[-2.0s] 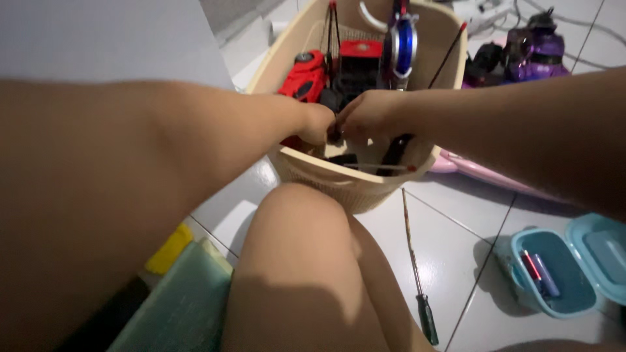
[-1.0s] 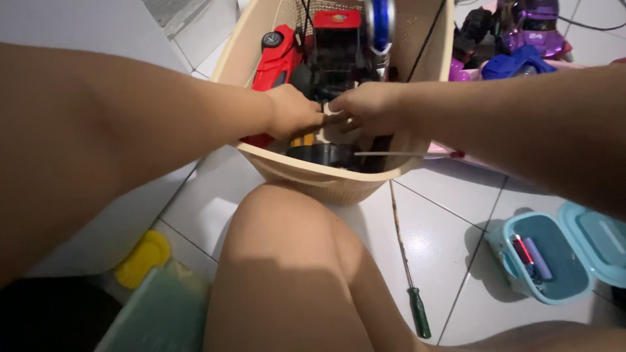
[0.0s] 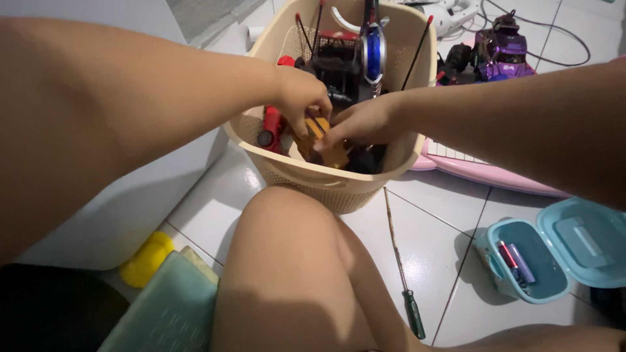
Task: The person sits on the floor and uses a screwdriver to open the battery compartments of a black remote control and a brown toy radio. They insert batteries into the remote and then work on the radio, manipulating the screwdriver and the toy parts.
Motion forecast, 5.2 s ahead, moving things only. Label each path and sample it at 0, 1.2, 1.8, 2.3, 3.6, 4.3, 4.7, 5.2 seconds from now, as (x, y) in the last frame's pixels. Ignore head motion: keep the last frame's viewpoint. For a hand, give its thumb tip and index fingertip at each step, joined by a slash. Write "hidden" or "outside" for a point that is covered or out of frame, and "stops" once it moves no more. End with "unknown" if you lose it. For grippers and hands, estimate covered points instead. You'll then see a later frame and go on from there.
brown toy radio controller: (321, 142) (559, 113) (624, 159) outside outside outside outside outside
left hand: (299, 137)/(321, 120) (590, 141)/(495, 48) outside/(554, 78) outside (586, 139)/(613, 161) (607, 216)/(605, 198) (591, 245)/(602, 205) (546, 216)/outside
right hand: (322, 150)/(326, 144) outside/(619, 95) outside outside outside outside outside outside

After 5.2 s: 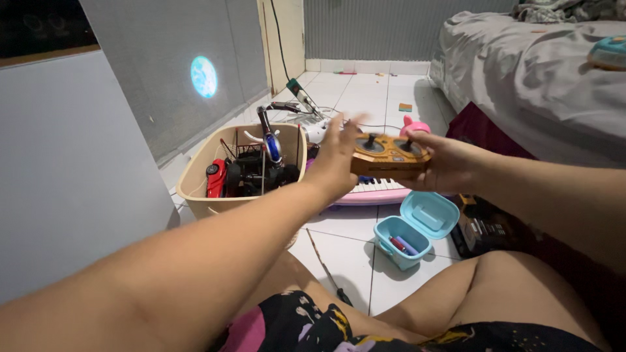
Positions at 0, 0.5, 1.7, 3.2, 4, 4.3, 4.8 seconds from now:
brown toy radio controller: (389, 156) (382, 152) (374, 158) (351, 187) (363, 164) (369, 134) (392, 142)
long green-handled screwdriver: (326, 269) (326, 269) (326, 269) (332, 254) (400, 213) (440, 185) (459, 166)
left hand: (353, 171)/(359, 123) (367, 141)/(359, 144) (360, 144)/(359, 153) (339, 182)/(340, 188) (355, 157)/(353, 163) (369, 125)/(360, 127) (382, 167)/(372, 127)
right hand: (406, 130)/(392, 149) (402, 148)/(394, 147) (397, 146)/(388, 150) (330, 270)/(336, 262) (376, 216)/(372, 221) (417, 178)/(412, 178) (423, 119)/(423, 145)

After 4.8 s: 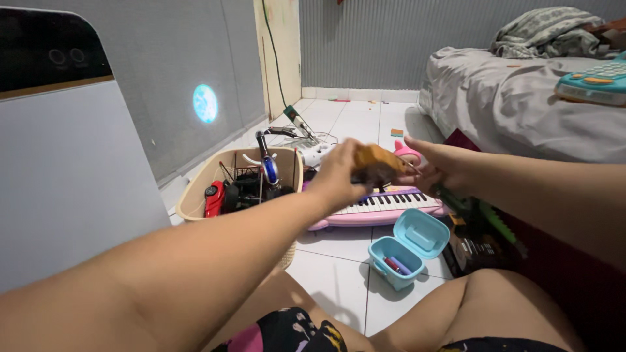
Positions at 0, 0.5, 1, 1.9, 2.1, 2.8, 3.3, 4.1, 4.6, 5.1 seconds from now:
brown toy radio controller: (378, 164) (403, 188) (368, 185) (311, 174) (311, 175) (313, 176) (318, 181) (323, 180) (343, 178) (339, 174)
long green-handled screwdriver: (435, 186) (448, 201) (444, 200) (393, 200) (389, 205) (391, 203) (397, 198) (400, 203) (389, 198) (387, 189)
left hand: (369, 187)/(359, 151) (395, 175)/(337, 172) (369, 196)/(368, 192) (308, 196)/(296, 179) (307, 198)/(295, 180) (309, 199)/(298, 180) (315, 206)/(304, 184) (317, 204)/(311, 181) (336, 199)/(330, 178) (336, 192)/(328, 176)
right hand: (406, 144)/(406, 167) (410, 165)/(410, 181) (415, 193)/(417, 201) (394, 209)/(392, 207) (393, 214)/(391, 212) (395, 210)/(393, 207) (404, 204)/(402, 201) (408, 205)/(404, 216) (388, 199)/(384, 206) (386, 187)/(393, 199)

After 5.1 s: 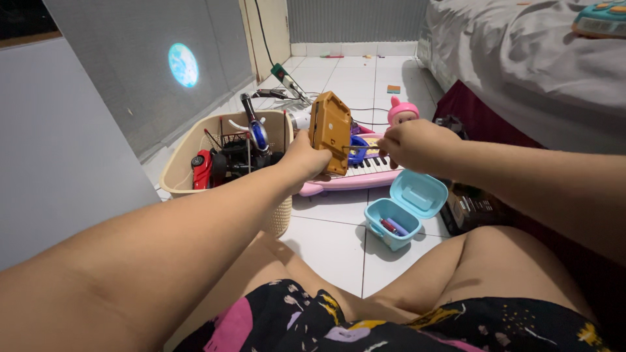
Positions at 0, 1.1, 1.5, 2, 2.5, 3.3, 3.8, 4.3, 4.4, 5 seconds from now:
long green-handled screwdriver: (383, 148) (382, 145) (382, 145) (377, 145) (377, 148) (377, 149) (380, 151) (377, 150) (377, 150) (424, 172)
left hand: (329, 154)/(320, 137) (327, 149)/(319, 130) (327, 147)/(318, 127) (324, 150)/(315, 130) (321, 156)/(312, 137) (326, 154)/(313, 133) (326, 152)/(316, 127) (323, 154)/(313, 129) (323, 153)/(312, 127) (324, 160)/(313, 133)
right hand: (382, 146)/(390, 159) (377, 139)/(381, 154) (377, 149)/(385, 153) (371, 154)/(378, 147) (375, 150)/(377, 153) (374, 152)/(376, 153) (375, 151)/(383, 161) (371, 153)/(380, 159) (371, 154)/(380, 159) (373, 168)/(377, 161)

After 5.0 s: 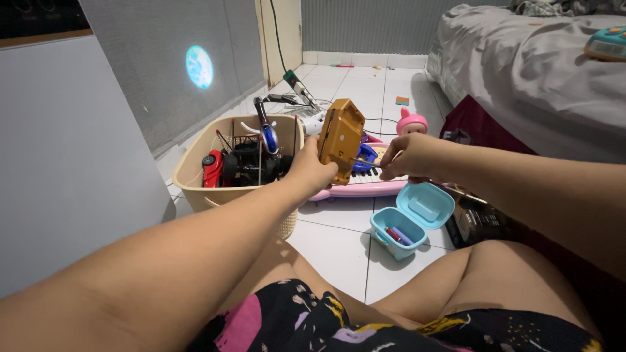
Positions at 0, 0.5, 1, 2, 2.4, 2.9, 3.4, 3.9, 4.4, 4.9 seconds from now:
right hand: (380, 176)/(384, 169) (372, 167)/(377, 177) (374, 176)/(381, 174) (372, 157)/(377, 167) (373, 163)/(383, 170) (371, 155)/(377, 169) (372, 166)/(382, 170) (369, 162)/(378, 168) (371, 160)/(377, 162) (373, 172)/(375, 163)

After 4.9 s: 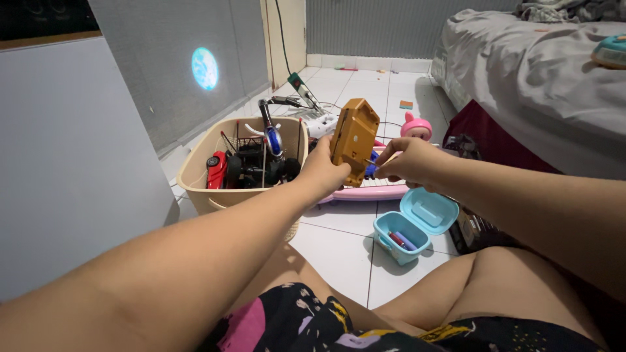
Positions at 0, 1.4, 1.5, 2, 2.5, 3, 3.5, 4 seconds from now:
brown toy radio controller: (355, 142) (361, 152) (363, 152) (365, 148) (357, 150) (359, 154) (367, 157) (374, 163)
long green-handled screwdriver: (435, 193) (449, 207) (449, 206) (462, 227) (458, 208) (437, 229) (431, 222) (461, 231)
left hand: (345, 167)/(336, 139) (356, 175)/(345, 148) (355, 177)/(345, 154) (356, 173)/(348, 148) (355, 172)/(345, 154) (359, 173)/(359, 159) (368, 175)/(373, 161) (373, 186)/(385, 171)
right hand: (378, 176)/(380, 167) (381, 183)/(386, 178) (381, 182)/(386, 176) (381, 171)/(385, 184) (378, 172)/(385, 174) (375, 161)/(385, 166) (382, 168)/(387, 167) (395, 178)/(402, 181)

